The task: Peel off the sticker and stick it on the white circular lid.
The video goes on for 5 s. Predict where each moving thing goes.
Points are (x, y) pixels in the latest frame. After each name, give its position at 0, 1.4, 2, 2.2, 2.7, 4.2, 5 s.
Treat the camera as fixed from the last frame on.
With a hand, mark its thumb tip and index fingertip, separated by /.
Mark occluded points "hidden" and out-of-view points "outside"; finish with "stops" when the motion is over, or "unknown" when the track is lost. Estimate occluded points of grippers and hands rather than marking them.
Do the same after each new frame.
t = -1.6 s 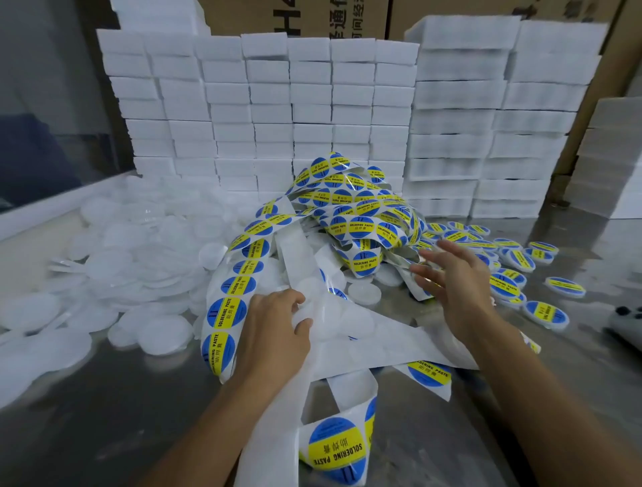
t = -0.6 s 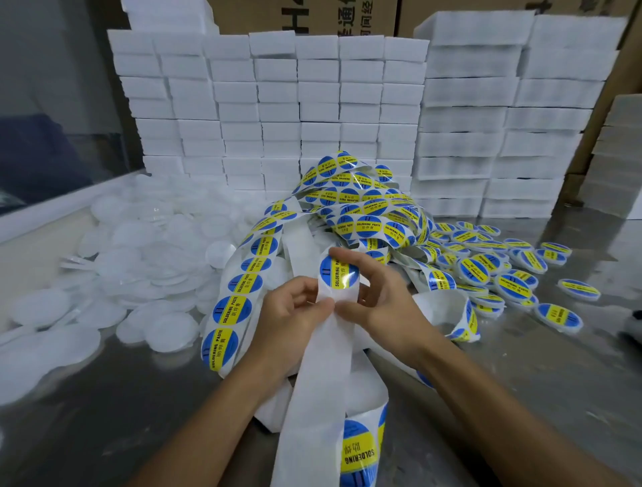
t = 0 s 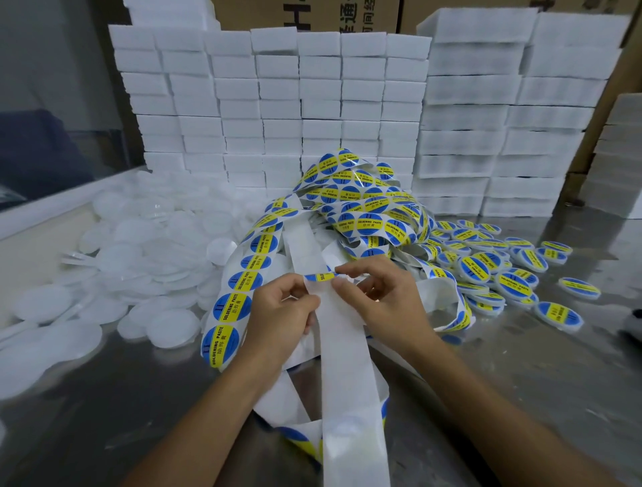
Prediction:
round blue and yellow sticker: (323, 276) (329, 284) (339, 266) (337, 266) (335, 270) (335, 269) (344, 268)
white circular lid: hidden hidden hidden hidden hidden (281, 236) (323, 274)
left hand: (315, 298)/(323, 298) (312, 281)/(314, 279) (212, 280)/(169, 246) (191, 260)/(182, 251) (232, 254)/(240, 223) (250, 222)/(260, 228) (315, 281)/(309, 273)
right hand: (336, 279)/(337, 274) (337, 282)/(335, 286) (357, 266)/(346, 276) (359, 267)/(347, 275) (355, 270)/(345, 277) (356, 270)/(343, 276) (351, 275)/(350, 275)

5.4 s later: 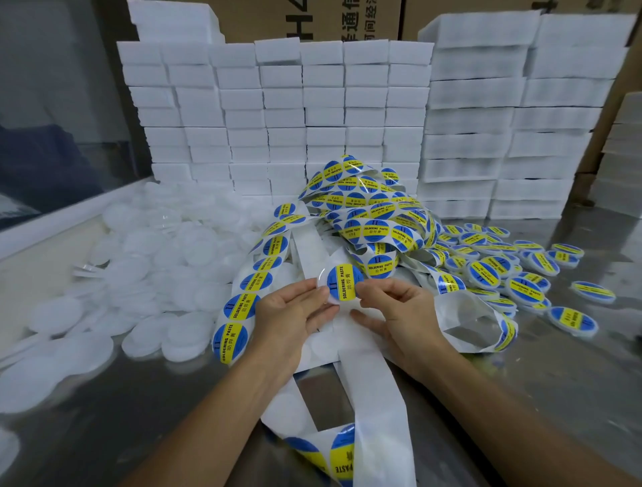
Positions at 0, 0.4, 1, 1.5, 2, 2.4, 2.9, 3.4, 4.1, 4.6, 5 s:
long white sticker backing strip: (361, 359) (361, 359) (361, 359) (361, 359) (361, 359) (361, 359) (361, 359) (361, 359) (362, 345) (357, 339) (367, 347)
round blue and yellow sticker: (345, 282) (342, 285) (343, 287) (351, 280) (348, 285) (357, 307) (340, 298) (342, 295) (428, 235) hidden hidden
white circular lid: (337, 284) (340, 285) (342, 288) (350, 282) (348, 288) (355, 307) (339, 300) (341, 297) (428, 236) hidden hidden
left hand: (327, 290)/(322, 282) (330, 291)/(325, 283) (332, 292)/(326, 283) (352, 296)/(341, 292) (356, 300)/(349, 304) (350, 313)/(346, 313) (327, 292)/(328, 285) (332, 291)/(328, 280) (341, 310)/(341, 304) (334, 292)/(334, 290) (371, 300)/(359, 287)
right hand: (352, 290)/(354, 291) (350, 290)/(352, 292) (350, 294)/(351, 297) (345, 285)/(352, 273) (346, 282)/(344, 307) (353, 277)/(358, 309) (330, 310)/(337, 279) (343, 300)/(345, 279) (425, 253)/(430, 235) (375, 268)/(373, 271) (373, 266)/(368, 279)

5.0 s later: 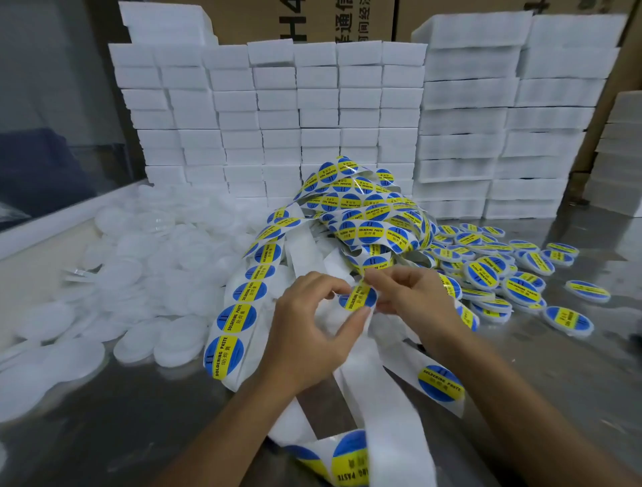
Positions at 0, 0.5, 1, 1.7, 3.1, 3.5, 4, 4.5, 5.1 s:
long white sticker backing strip: (359, 351) (342, 352) (339, 352) (339, 357) stops
round blue and yellow sticker: (358, 297) (343, 279) (340, 284) (337, 291) (341, 270) (344, 262) (357, 255) (337, 279) (327, 283)
white circular lid: hidden hidden hidden hidden (235, 261) (338, 304) (331, 286) stops
left hand: (365, 303)/(352, 290) (344, 297)/(350, 295) (339, 302)/(340, 287) (341, 304)/(331, 288) (236, 258)/(237, 252) (320, 292)/(331, 302) (317, 291)/(319, 283) (314, 290)/(313, 284) (316, 289)/(312, 283)
right hand: (367, 267)/(362, 281) (343, 303)/(344, 254) (355, 279)/(349, 282) (349, 299)/(348, 286) (363, 276)/(350, 273) (334, 298)/(349, 270) (343, 284)/(359, 263) (349, 284)/(345, 285) (349, 287)/(340, 287)

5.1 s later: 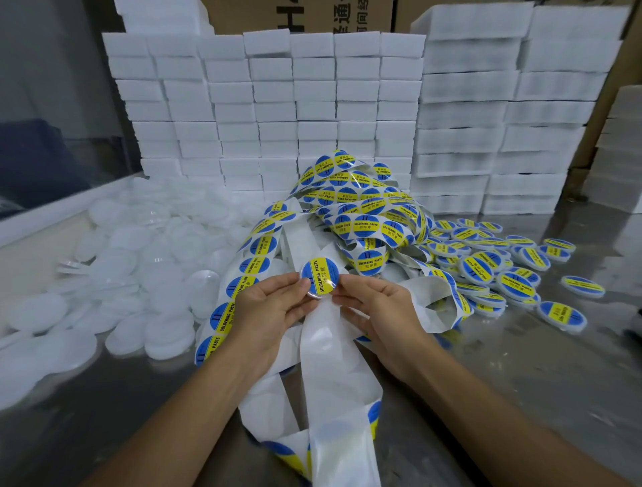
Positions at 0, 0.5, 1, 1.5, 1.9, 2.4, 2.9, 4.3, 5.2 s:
round blue and yellow sticker: (320, 276) (325, 279) (334, 274) (336, 284) (338, 294) (330, 292) (332, 293) (402, 241) hidden
white circular lid: (319, 278) (323, 280) (333, 276) (335, 286) (337, 295) (330, 293) (332, 294) (402, 243) hidden
left hand: (308, 282)/(305, 276) (316, 287)/(310, 280) (331, 288)/(322, 284) (325, 289)/(326, 283) (334, 299)/(334, 301) (312, 290)/(322, 290) (317, 285)/(317, 285) (334, 315)/(333, 305) (299, 281)/(301, 287)
right hand: (341, 280)/(332, 279) (336, 285)/(333, 281) (331, 281)/(335, 267) (335, 286)/(327, 279) (345, 277)/(331, 299) (328, 297)/(328, 281) (326, 302)/(333, 274) (413, 238)/(413, 224) (348, 272)/(347, 273)

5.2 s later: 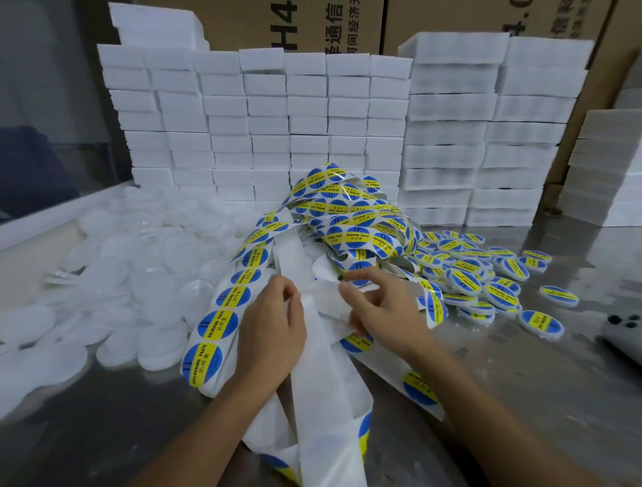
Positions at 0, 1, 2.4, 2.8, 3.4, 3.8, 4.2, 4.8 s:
long white sticker backing strip: (316, 351) (313, 352) (320, 346) (315, 354) (318, 353) (326, 362) stops
round blue and yellow sticker: hidden (312, 278) (342, 271) (314, 285) (315, 290) (325, 284) stops
white circular lid: hidden hidden hidden hidden hidden hidden (200, 295) (216, 261)
left hand: (294, 292)/(296, 298) (312, 294)/(315, 303) (315, 306)/(325, 302) (297, 301)/(298, 305) (294, 289)/(301, 293) (231, 258)/(241, 252) (210, 300)/(192, 284) (201, 269)/(213, 251)
right hand: (341, 283)/(340, 283) (313, 311)/(314, 290) (350, 278)/(353, 285) (318, 299)/(322, 295) (323, 298)/(321, 298) (328, 298)/(328, 298) stops

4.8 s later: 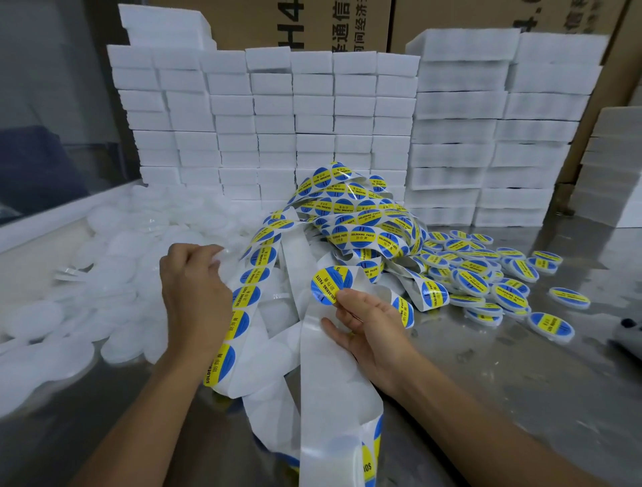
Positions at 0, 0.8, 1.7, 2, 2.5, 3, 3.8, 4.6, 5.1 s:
long white sticker backing strip: (324, 359) (324, 359) (324, 359) (324, 359) (324, 359) (324, 359) (324, 359) (324, 359) (337, 370)
round blue and yellow sticker: (327, 286) (340, 276) (324, 290) (323, 293) (326, 296) (328, 293) (335, 314) (328, 308) (347, 295)
white circular lid: (221, 259) (296, 275) (318, 293) (321, 294) (325, 297) (327, 294) (333, 315) (327, 309) (346, 296)
left hand: (206, 267)/(218, 249) (284, 281)/(277, 267) (308, 293)/(300, 282) (310, 293)/(303, 283) (315, 299)/(310, 285) (319, 300)/(313, 284) (323, 309)/(329, 295) (315, 289)/(326, 289) (347, 340)/(349, 319)
right hand: (331, 298)/(331, 298) (346, 288)/(344, 286) (336, 291)/(337, 291) (335, 292)/(336, 290) (334, 296)/(335, 298) (331, 291)/(338, 280) (339, 285)/(352, 315) (335, 290)/(343, 303) (347, 283)/(337, 294)

